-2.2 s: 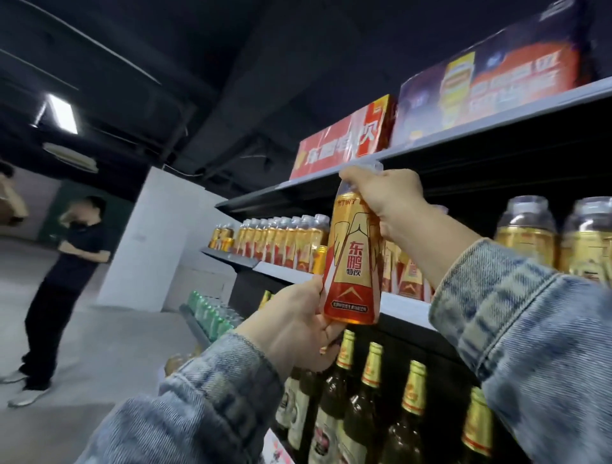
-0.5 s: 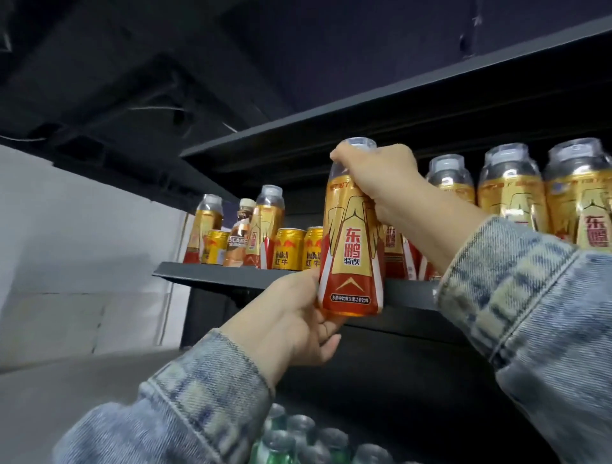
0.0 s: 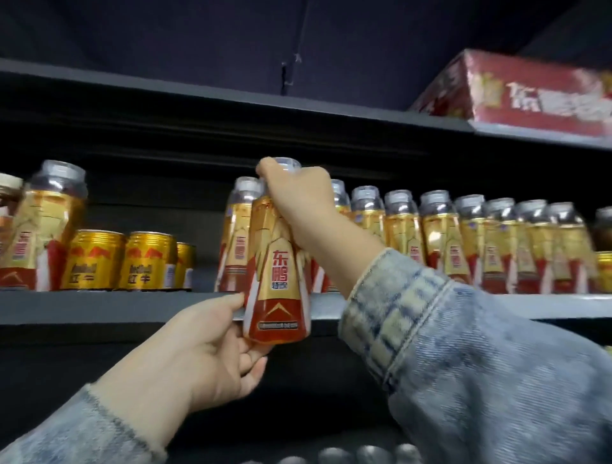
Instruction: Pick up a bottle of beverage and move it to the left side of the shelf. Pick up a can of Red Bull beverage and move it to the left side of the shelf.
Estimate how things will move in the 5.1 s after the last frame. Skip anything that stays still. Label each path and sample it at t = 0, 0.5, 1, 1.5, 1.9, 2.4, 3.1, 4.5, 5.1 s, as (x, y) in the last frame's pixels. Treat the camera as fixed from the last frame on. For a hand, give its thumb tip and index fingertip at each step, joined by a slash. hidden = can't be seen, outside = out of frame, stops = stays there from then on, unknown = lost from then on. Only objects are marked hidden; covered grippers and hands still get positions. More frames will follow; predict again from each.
gold and red Dongpeng drink bottle: (278, 256) (395, 255) (602, 261) outside outside outside (598, 249) (568, 244) hidden
gold Red Bull can: (603, 272) (603, 272) (603, 272) (603, 272) (610, 277) outside outside (570, 256) (398, 238)
right hand: (254, 158)/(269, 183) (368, 170)/(380, 193) (559, 180)/(566, 196) outside outside outside (585, 198)/(577, 199) (578, 257)/(521, 230) (376, 229)/(361, 214)

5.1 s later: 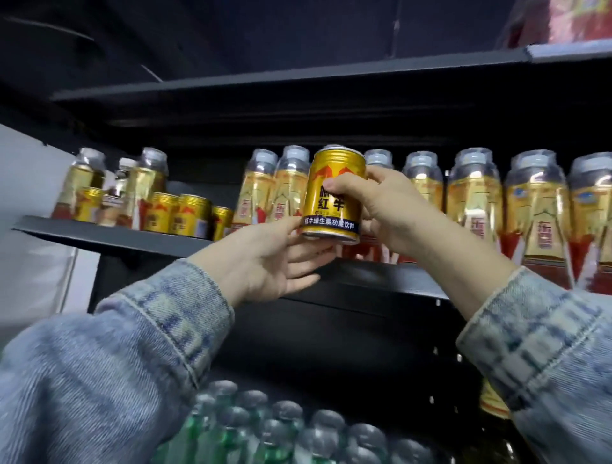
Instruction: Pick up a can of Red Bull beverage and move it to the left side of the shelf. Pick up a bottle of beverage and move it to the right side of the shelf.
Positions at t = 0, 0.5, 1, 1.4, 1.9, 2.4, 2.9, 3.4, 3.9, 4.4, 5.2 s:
gold Red Bull can: (334, 194) (151, 173) (124, 171) (120, 170) (100, 166) (96, 185) (114, 208) (118, 208) (118, 208) (118, 208) hidden
gold and red Dongpeng drink bottle: (142, 189) (142, 189) (142, 189) (164, 200) (156, 182) (111, 157) (109, 181) (120, 193) (115, 199) (185, 192) hidden
left hand: (307, 215)/(331, 235) (156, 193)/(168, 200) (122, 175)/(133, 183) (159, 153)/(148, 140) (130, 128)/(123, 122) (77, 97)/(90, 108) (76, 119)/(89, 135) (88, 130)/(100, 143) (92, 131)/(100, 131) (121, 109)/(182, 157) unknown
right hand: (317, 186)/(330, 175) (158, 164)/(185, 158) (135, 157)/(161, 151) (141, 144)/(157, 148) (128, 144)/(142, 151) (113, 171)/(136, 167) (123, 197)/(156, 185) (94, 153)/(102, 158) (58, 189)/(88, 177) (148, 176)/(156, 172) unknown

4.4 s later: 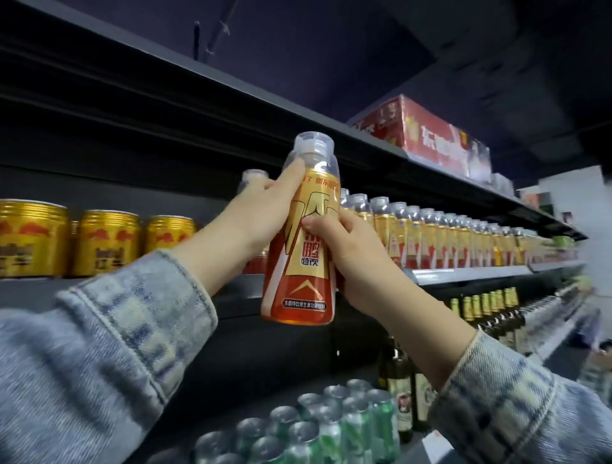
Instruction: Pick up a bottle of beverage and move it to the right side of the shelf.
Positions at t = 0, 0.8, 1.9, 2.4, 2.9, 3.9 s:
gold and red Dongpeng drink bottle: (304, 232) (569, 252) (530, 239) (522, 228) (506, 236) (490, 244)
gold Red Bull can: hidden hidden (491, 258) (502, 245) (505, 233) (500, 255)
left hand: (311, 150)/(310, 197) (552, 251)/(563, 269) (508, 236)/(488, 235) (515, 246)/(503, 222) (520, 228)/(510, 210) (514, 252)/(500, 242)
right hand: (297, 218)/(300, 214) (558, 232)/(549, 237) (527, 221)/(522, 229) (526, 210)/(516, 217) (511, 220)/(498, 227) (492, 229)/(487, 230)

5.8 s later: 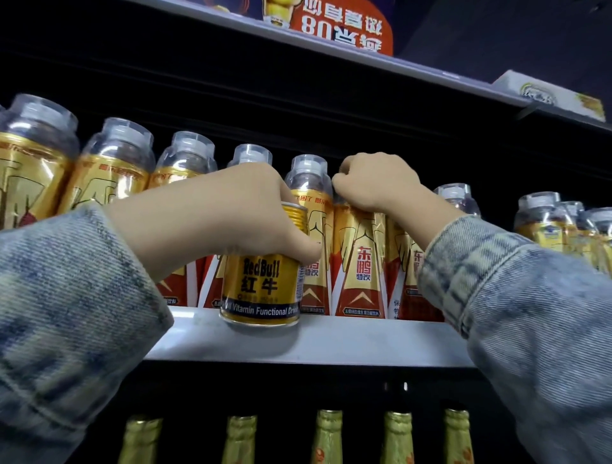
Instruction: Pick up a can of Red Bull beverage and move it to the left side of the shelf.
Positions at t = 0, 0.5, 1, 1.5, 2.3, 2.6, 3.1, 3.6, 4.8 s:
gold Red Bull can: (265, 266) (266, 266) (272, 265) (280, 264) (275, 264) (243, 254) hidden hidden hidden
gold and red Dongpeng drink bottle with blue logo: (411, 263) (417, 250) (424, 255) (429, 253) (425, 241) (425, 241) hidden hidden hidden
left hand: (331, 259)/(304, 232) (334, 252)/(308, 218) (343, 248)/(314, 213) (352, 270)/(317, 234) (346, 256)/(311, 194) (311, 227)/(264, 145) unknown
right hand: (339, 175)/(343, 178) (400, 165)/(400, 177) (387, 183)/(402, 173) (387, 180)/(404, 171) (440, 180)/(457, 156) (253, 229)/(264, 163) unknown

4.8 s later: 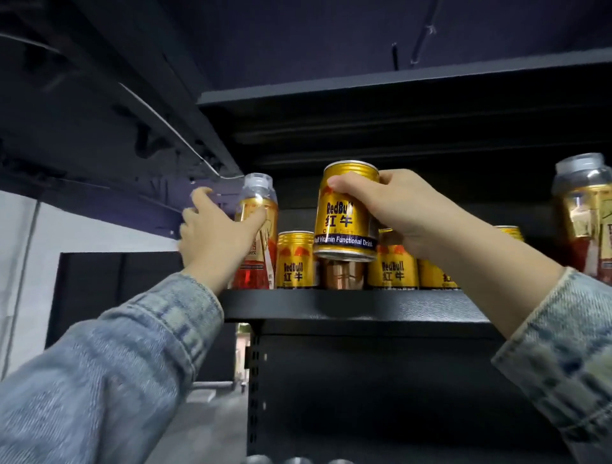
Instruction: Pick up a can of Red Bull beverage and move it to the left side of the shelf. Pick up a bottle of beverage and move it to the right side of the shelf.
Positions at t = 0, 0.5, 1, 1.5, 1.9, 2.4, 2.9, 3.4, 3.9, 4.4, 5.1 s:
gold Red Bull can: (347, 211) (279, 212) (240, 247) (251, 263) stops
gold and red Dongpeng drink bottle with blue logo: (254, 232) (239, 231) (188, 212) (199, 222) (231, 196) (456, 230) hidden hidden hidden hidden outside
left hand: (264, 208)/(212, 192) (257, 213)/(244, 222) (213, 193)/(186, 197) (222, 203)/(202, 205) (257, 172)/(244, 180) (498, 200)/(456, 198) unknown
right hand: (324, 178)/(343, 186) (264, 183)/(278, 192) (215, 226)/(239, 227) (237, 248)/(256, 247) (269, 160)/(264, 165) (419, 148)/(426, 180) unknown

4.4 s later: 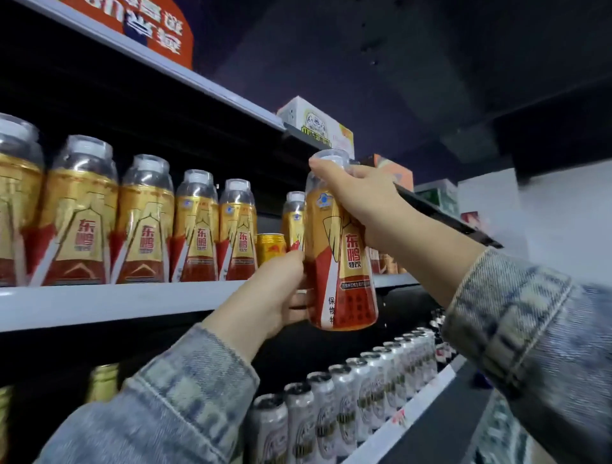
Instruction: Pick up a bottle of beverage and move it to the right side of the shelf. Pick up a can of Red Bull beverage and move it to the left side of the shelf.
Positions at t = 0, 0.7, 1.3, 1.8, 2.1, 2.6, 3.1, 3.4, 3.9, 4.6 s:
gold and red Dongpeng drink bottle with blue logo: (338, 243) (327, 246) (281, 210) (264, 230) (262, 232) (281, 231) (281, 231) (281, 231) hidden hidden
gold Red Bull can: (271, 251) (263, 260) (251, 245) (245, 263) (248, 264) (258, 256) (238, 238) (167, 223) hidden hidden
left hand: (312, 258)/(329, 268) (312, 260)/(274, 230) (296, 234)/(282, 207) (291, 252)/(276, 224) (294, 254)/(280, 221) (304, 257)/(288, 194) (227, 209)/(213, 256) (185, 232)/(190, 263) unknown
right hand: (303, 156)/(319, 182) (328, 192)/(322, 206) (293, 161)/(289, 184) (273, 180)/(281, 182) (271, 184)/(280, 179) (286, 248)/(264, 218) (266, 208)/(256, 220) (203, 182)/(192, 203) unknown

